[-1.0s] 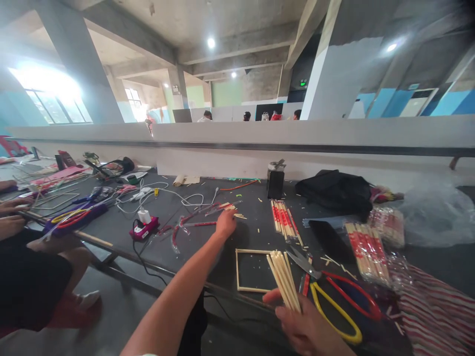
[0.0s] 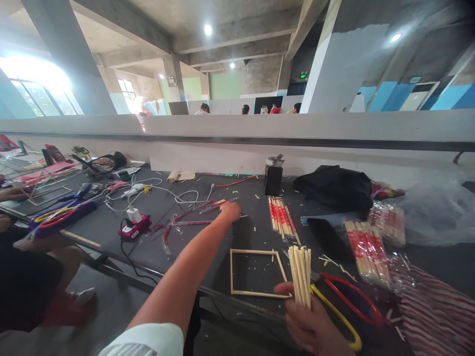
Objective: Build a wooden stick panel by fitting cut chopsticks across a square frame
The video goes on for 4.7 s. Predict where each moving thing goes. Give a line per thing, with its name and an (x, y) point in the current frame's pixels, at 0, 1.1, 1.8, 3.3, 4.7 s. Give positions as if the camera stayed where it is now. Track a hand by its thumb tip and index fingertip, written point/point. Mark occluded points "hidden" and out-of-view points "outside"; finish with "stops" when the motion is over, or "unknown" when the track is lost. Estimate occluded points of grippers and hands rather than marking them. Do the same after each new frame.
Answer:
bundle of bare wooden chopsticks: (301, 277) (307, 277) (304, 276) (236, 227) (237, 229)
left hand: (242, 216)/(240, 211) (232, 245)/(232, 244) (231, 246)/(234, 239) (232, 245)/(235, 235) (231, 244)/(233, 239)
right hand: (290, 299)/(276, 293) (290, 296)/(279, 289) (285, 293)/(276, 288) (234, 240)/(232, 239) (233, 239)/(230, 239)

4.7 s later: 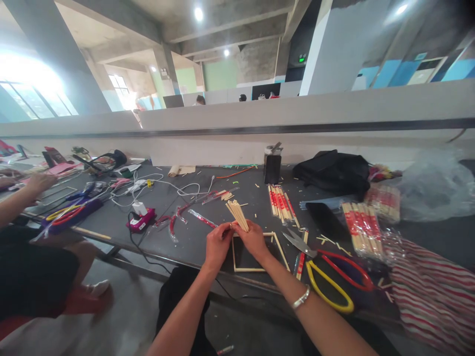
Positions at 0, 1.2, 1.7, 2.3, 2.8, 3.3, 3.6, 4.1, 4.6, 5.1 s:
bundle of bare wooden chopsticks: (238, 216) (237, 218) (239, 215) (252, 206) (252, 214) (236, 197) (231, 194) (243, 203) (242, 206) (254, 208)
left hand: (233, 230)/(235, 225) (232, 231)/(234, 227) (234, 231)/(236, 227) (220, 223)/(221, 227) (220, 212)/(222, 213) (230, 224)/(231, 227) (228, 221)/(231, 224) (228, 200)/(227, 198) (228, 206)/(234, 202) (244, 212)/(246, 206)
right hand: (234, 224)/(232, 225) (232, 227)/(230, 226) (233, 226)/(231, 224) (249, 221)/(249, 221) (259, 222)/(261, 220) (243, 205)/(244, 205) (236, 198)/(237, 199) (250, 206)/(252, 207) (249, 212)/(250, 207) (257, 213)/(253, 200)

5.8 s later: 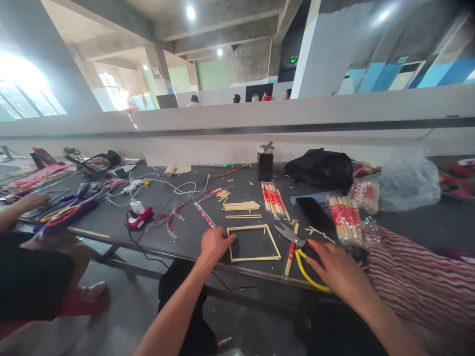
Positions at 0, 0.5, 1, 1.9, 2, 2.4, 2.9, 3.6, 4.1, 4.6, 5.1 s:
square wooden stick frame: (252, 243) (257, 237) (261, 213) (272, 232) (272, 231) (268, 227) (266, 224) (262, 225) (264, 227) stops
scissors with red and yellow handles: (304, 248) (313, 250) (309, 257) (299, 274) (299, 272) (295, 270) stops
left hand: (231, 236)/(225, 242) (240, 219)/(239, 220) (276, 224)/(275, 230) (289, 244)/(290, 252) (289, 244)/(290, 252) (287, 242)/(286, 254) (285, 244)/(282, 254) (277, 242)/(276, 253) (280, 244)/(279, 254) (282, 244)/(280, 254) (282, 245)/(283, 254)

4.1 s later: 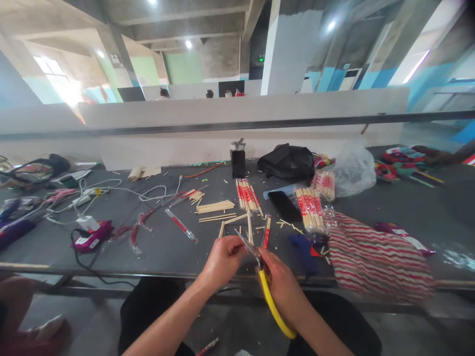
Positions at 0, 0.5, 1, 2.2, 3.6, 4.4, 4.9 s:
scissors with red and yellow handles: (262, 270) (264, 271) (265, 269) (264, 268) (242, 241) (240, 243) (252, 247)
small bunch of cut wooden sticks: hidden hidden hidden hidden (206, 233) (197, 272) (208, 240)
left hand: (250, 247)/(250, 256) (252, 246)/(251, 256) (252, 247)/(254, 256) (251, 245)/(254, 253) (201, 212)/(204, 216) (201, 269)/(211, 276) (213, 230)/(219, 232)
right hand: (262, 271)/(249, 253) (267, 272)/(253, 252) (267, 270)/(254, 250) (268, 270)/(256, 252) (226, 233)/(233, 232) (224, 236)/(232, 233) (239, 251)/(244, 243)

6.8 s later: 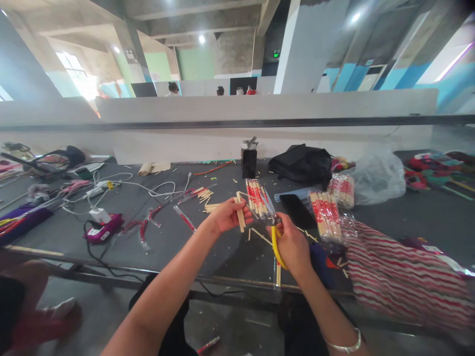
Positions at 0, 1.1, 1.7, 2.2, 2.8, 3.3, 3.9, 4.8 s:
scissors with red and yellow handles: (274, 226) (277, 252) (286, 260) (284, 265) (287, 267) (290, 273) (276, 267) (275, 265)
small bunch of cut wooden sticks: (240, 212) (252, 225) (245, 227) (243, 243) (240, 242) (239, 235) (242, 247) (245, 249)
left hand: (247, 203)/(245, 203) (261, 217)/(263, 219) (257, 224)/(256, 229) (255, 250)/(252, 256) (252, 249)/(254, 251) (249, 247)/(248, 237) (252, 256)/(258, 259) (255, 258)/(252, 267)
right hand: (270, 227)/(274, 216) (260, 248)/(271, 229) (270, 260)/(271, 240) (274, 276)/(267, 260) (278, 274)/(271, 269) (283, 277)/(270, 271) (266, 274)/(258, 263) (260, 268)/(260, 269)

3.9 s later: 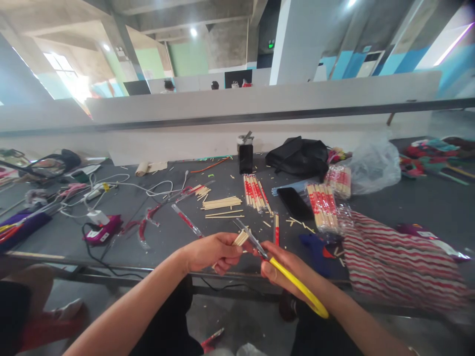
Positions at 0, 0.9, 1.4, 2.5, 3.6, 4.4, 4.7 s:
scissors with red and yellow handles: (272, 260) (271, 258) (273, 260) (273, 256) (273, 253) (271, 249) (268, 245)
left hand: (247, 250)/(254, 253) (250, 252)/(247, 261) (249, 250)/(247, 259) (254, 243)/(252, 255) (251, 242)/(253, 250) (249, 235)/(254, 243) (253, 238)/(254, 246)
right hand: (261, 267)/(254, 257) (256, 261)/(257, 262) (259, 259)/(260, 262) (261, 256)/(256, 255) (262, 253)/(261, 258) (261, 250)/(264, 257) (257, 248)/(258, 255)

